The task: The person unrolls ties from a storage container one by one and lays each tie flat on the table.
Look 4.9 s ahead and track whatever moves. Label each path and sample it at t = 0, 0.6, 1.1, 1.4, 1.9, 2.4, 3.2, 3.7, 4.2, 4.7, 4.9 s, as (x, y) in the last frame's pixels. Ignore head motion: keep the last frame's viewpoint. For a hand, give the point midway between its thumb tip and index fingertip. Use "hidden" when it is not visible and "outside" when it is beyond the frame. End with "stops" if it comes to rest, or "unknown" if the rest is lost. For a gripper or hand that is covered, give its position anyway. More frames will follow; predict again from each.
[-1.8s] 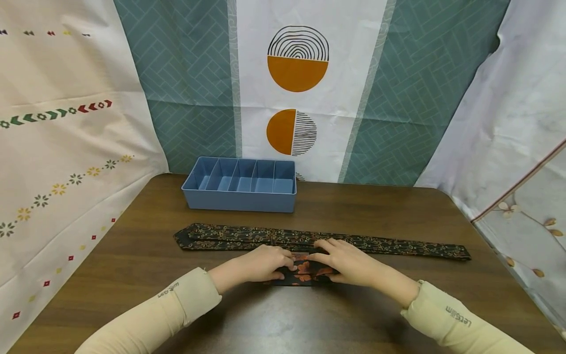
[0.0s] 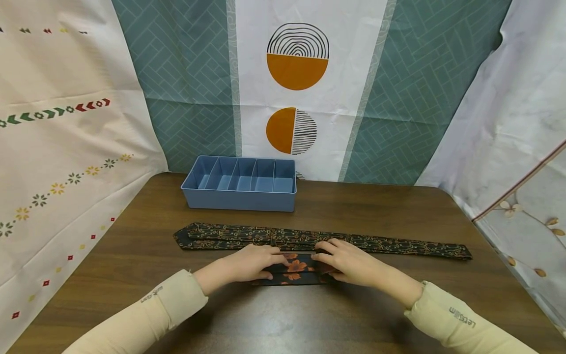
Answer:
navy tie with orange flowers: (302, 269) (301, 269) (300, 269) (300, 269) (301, 269) (303, 270) (321, 273) (327, 275) stops
left hand: (279, 273) (275, 275) (272, 276) (271, 276) (271, 276) (272, 276) (315, 274) (326, 278) stops
right hand: (317, 268) (321, 269) (321, 270) (323, 271) (329, 271) (332, 269) (340, 271) (344, 270) (347, 269) (351, 272) (351, 272)

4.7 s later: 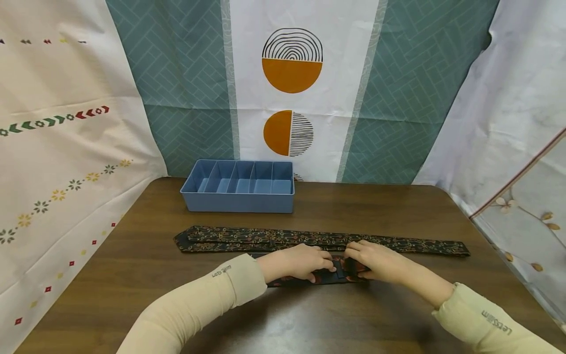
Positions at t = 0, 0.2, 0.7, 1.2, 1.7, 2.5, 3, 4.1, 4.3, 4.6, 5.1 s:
navy tie with orange flowers: (329, 275) (328, 276) (323, 276) (320, 274) (317, 272) (308, 271) (300, 269) (300, 269) (298, 273) (314, 274) (266, 258)
left hand: (323, 279) (322, 279) (316, 279) (307, 279) (300, 280) (290, 279) (283, 277) (291, 270) (299, 270) (320, 277) (326, 283)

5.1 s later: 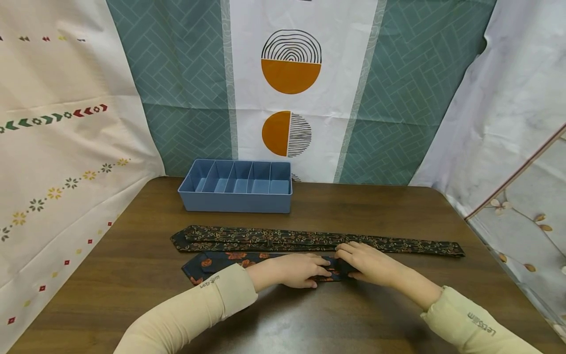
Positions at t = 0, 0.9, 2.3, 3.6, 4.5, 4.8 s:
left hand: (323, 283) (318, 281) (312, 284) (304, 282) (333, 280) (337, 278)
right hand: (339, 269) (341, 268) (346, 270) (352, 266) stops

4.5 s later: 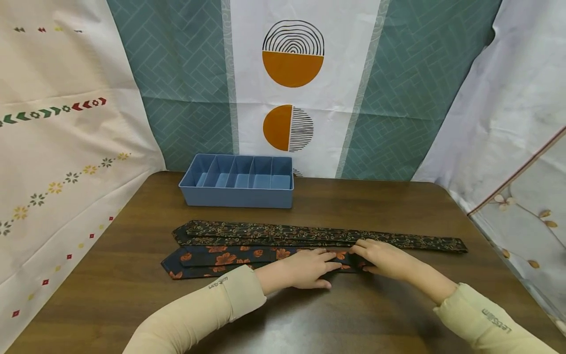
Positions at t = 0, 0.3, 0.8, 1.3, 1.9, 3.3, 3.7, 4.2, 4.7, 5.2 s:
navy tie with orange flowers: (269, 256) (267, 256) (269, 257) (270, 256) (272, 256) (276, 255) (277, 254) (288, 253) stops
left hand: (335, 276) (338, 274) (338, 276) (338, 276) (338, 276) (338, 276) (339, 275) (366, 274) (378, 278) (377, 278)
right hand: (354, 264) (356, 265) (363, 267) (369, 265) (378, 267) (390, 267) (389, 266) (391, 267) stops

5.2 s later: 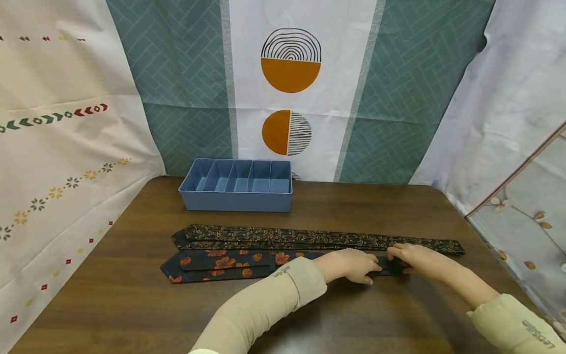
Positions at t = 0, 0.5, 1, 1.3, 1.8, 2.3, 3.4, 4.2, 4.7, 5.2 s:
navy tie with orange flowers: (287, 257) (287, 256) (288, 257) (289, 256) (290, 256) (292, 256) (303, 263) stops
right hand: (393, 270) (400, 271) (404, 272) (408, 271) (415, 273) (420, 272) (425, 271) (435, 273) (436, 270) (440, 254)

